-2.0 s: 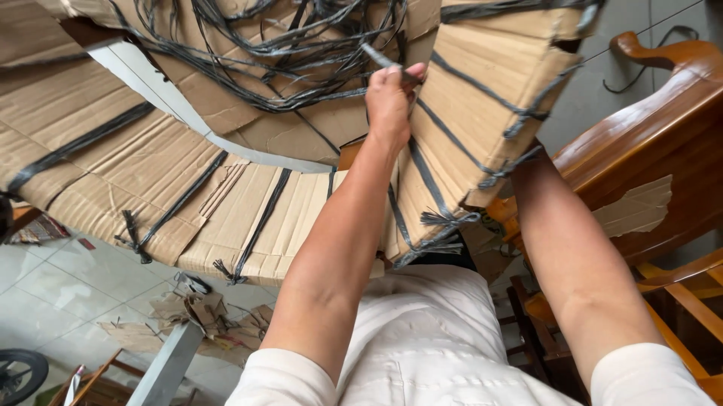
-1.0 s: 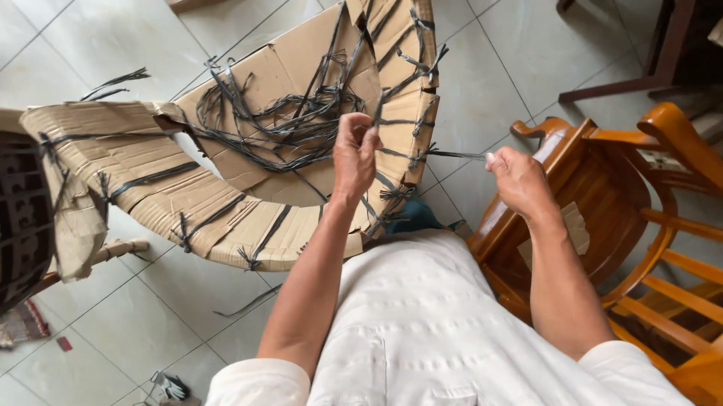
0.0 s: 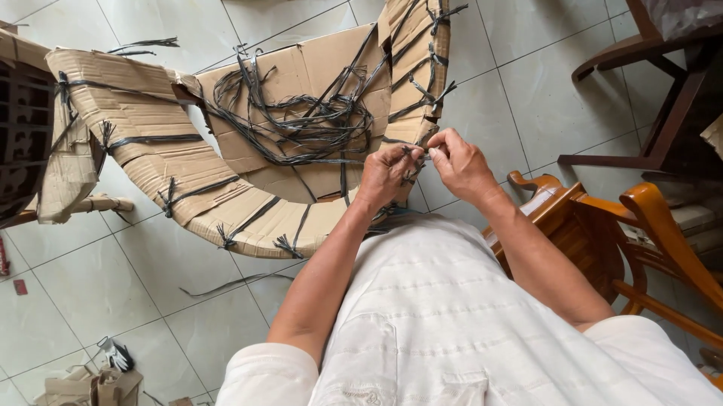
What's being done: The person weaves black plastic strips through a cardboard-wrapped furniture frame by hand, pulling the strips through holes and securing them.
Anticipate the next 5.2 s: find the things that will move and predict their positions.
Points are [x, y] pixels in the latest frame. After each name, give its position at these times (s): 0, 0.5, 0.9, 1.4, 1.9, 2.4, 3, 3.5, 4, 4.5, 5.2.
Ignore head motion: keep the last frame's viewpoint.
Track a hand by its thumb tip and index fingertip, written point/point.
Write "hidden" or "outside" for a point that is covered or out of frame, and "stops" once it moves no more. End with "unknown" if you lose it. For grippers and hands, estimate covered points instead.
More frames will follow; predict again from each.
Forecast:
black plastic strip: [419, 151] [413, 154] [432, 162] [418, 150] [411, 160] [412, 168] [415, 169] [431, 171] [417, 158] stops
left hand: [420, 149]/[424, 153] [414, 148]/[416, 153] [428, 155]/[426, 162] [419, 144]/[415, 160] [414, 135]/[410, 143] [414, 178]/[409, 170] [391, 167]/[388, 176] [425, 175]/[424, 162] [418, 164]/[420, 163] [415, 157]/[417, 159] [414, 155]/[416, 157]
right hand: [434, 151]/[431, 145] [420, 163]/[419, 160] [442, 165]/[442, 154] [422, 164]/[428, 148] [413, 171]/[421, 180] [418, 166]/[413, 166] [447, 172]/[444, 176] [456, 172]/[461, 187] [424, 157]/[414, 153] [424, 161]/[422, 166] [421, 159]/[420, 161]

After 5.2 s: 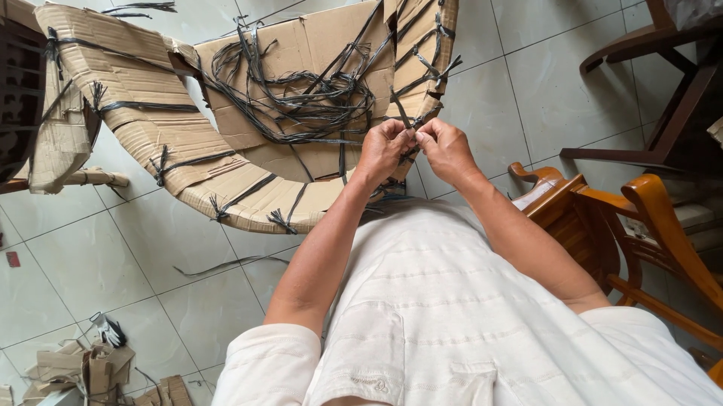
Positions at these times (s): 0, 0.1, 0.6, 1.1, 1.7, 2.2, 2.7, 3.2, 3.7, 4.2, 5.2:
black plastic strip: [411, 131] [411, 131] [411, 130] [407, 135] [409, 137] [408, 137] [409, 144] [394, 166] stops
left hand: [412, 131]/[414, 133] [411, 129]/[413, 131] [409, 142]/[398, 115] [405, 143]/[400, 112] [407, 144]/[406, 136] [406, 141]/[405, 142] [392, 150]/[390, 149] [305, 191]/[307, 187] [226, 174]/[226, 172] [228, 177]/[228, 181] [219, 173]/[216, 177]
right hand: [419, 134]/[418, 137] [417, 134]/[415, 136] [416, 132]/[417, 129] [413, 139]/[409, 132] [414, 138]/[412, 140] [413, 136]/[413, 137] [429, 131]/[430, 139] [474, 196]/[476, 204] [433, 211]/[432, 210] [362, 164]/[367, 156] [316, 149]/[325, 149]

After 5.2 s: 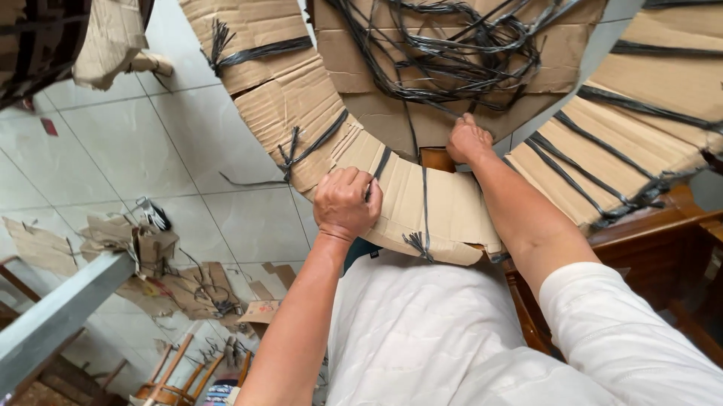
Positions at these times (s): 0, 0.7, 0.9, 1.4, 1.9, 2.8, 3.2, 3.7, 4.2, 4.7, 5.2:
black plastic strip: [456, 116] [444, 169] [432, 208] [460, 240] [496, 248] [476, 315] [461, 296] [475, 296] [431, 296] [427, 256] [401, 229]
left hand: [372, 182]/[368, 187] [390, 200]/[386, 198] [440, 227]/[444, 219] [436, 174]/[437, 192] [423, 144]/[431, 163] [483, 274]/[489, 276] [485, 274]/[487, 271] [427, 295]/[450, 246] [408, 273]/[437, 237] [423, 268]/[424, 239] [412, 183]/[397, 180]
right hand: [454, 127]/[457, 122] [456, 202]/[456, 188] [445, 236]/[448, 223] [498, 300]/[509, 296] [555, 327]/[574, 340] [494, 335]/[552, 333] [464, 313]/[458, 305] [473, 314]/[471, 306] [432, 299]/[430, 292] [426, 263]/[422, 258] [404, 231]/[397, 227]

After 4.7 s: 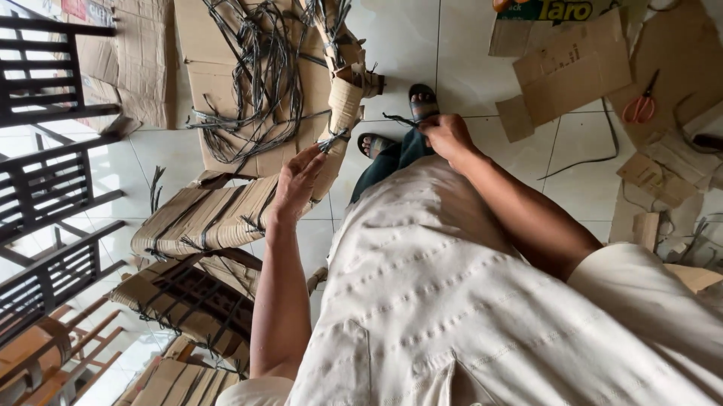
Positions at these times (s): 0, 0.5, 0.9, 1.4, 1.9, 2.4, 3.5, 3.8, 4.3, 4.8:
black plastic strip: [413, 123] [386, 147] [332, 126] [329, 122] [314, 133] [349, 155] [344, 177] [331, 173] [324, 167] [318, 164]
left hand: [331, 153]/[324, 144] [292, 145]/[298, 155] [296, 142]/[303, 150] [322, 119]/[330, 127] [299, 125]/[301, 128] [291, 143]/[295, 143] [314, 164]/[319, 168] [328, 170]/[333, 169] [328, 177]/[324, 184] [320, 160]/[316, 171]
right hand: [420, 125]/[419, 128] [388, 144]/[385, 150] [360, 149]/[364, 157] [361, 156]/[363, 161] [371, 169]/[371, 173] [371, 173]/[371, 184] [366, 192]/[370, 193] [338, 189]/[341, 187] [332, 172]/[325, 159] [324, 175]/[325, 164]

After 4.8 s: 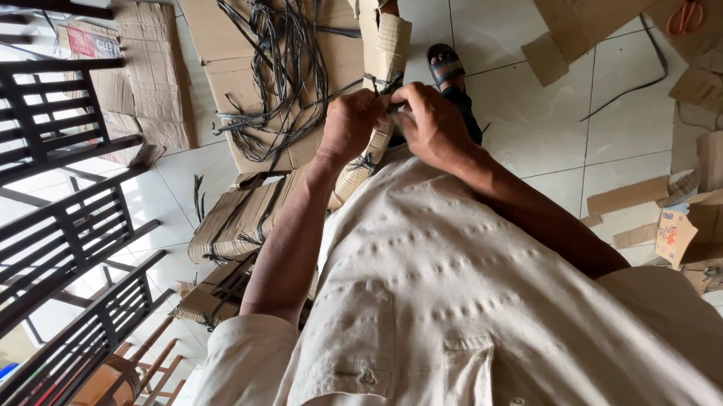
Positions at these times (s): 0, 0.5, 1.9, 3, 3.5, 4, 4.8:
black plastic strip: [385, 105] [377, 103] [385, 120] [391, 109] [387, 104] [385, 102] [385, 110]
left hand: [387, 101]/[383, 116] [376, 94]/[380, 116] [361, 132]/[358, 139] [393, 118]/[391, 116] [390, 108]/[387, 109] [381, 115]/[377, 93] [384, 122]/[377, 91]
right hand: [394, 116]/[395, 102] [381, 117]/[381, 105] [415, 121]/[416, 127] [397, 106]/[398, 110] [397, 114]/[395, 109] [392, 111]/[393, 110] [389, 115]/[386, 112]

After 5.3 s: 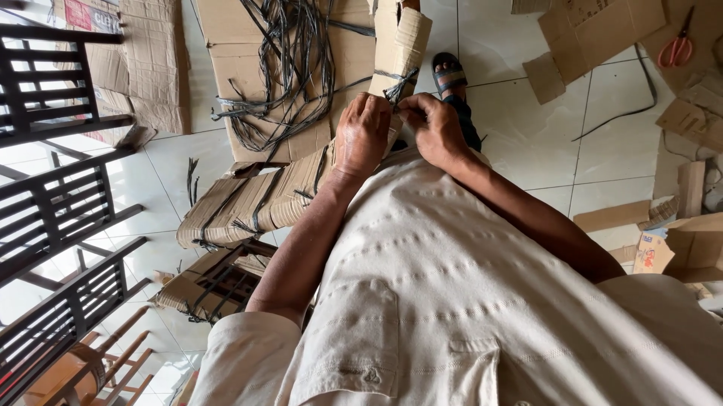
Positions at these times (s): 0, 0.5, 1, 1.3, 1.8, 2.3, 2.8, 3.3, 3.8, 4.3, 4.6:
left hand: [386, 109]/[385, 115] [396, 116]/[399, 120] [394, 116]/[395, 119] [391, 116]/[393, 118] [386, 119]/[388, 116] [378, 121]/[379, 124] [381, 117]/[382, 118] [341, 162]/[339, 161] [303, 168]/[300, 178] [301, 170]/[293, 175] [285, 171]/[282, 178]
right hand: [400, 112]/[397, 108] [398, 112]/[395, 111] [400, 112]/[396, 109] [398, 115]/[393, 110] [409, 119]/[412, 112] [411, 117]/[417, 108] [419, 113]/[422, 104] [439, 107]/[438, 96] [392, 64]/[386, 54] [304, 77]/[302, 77] [297, 94]/[294, 91]

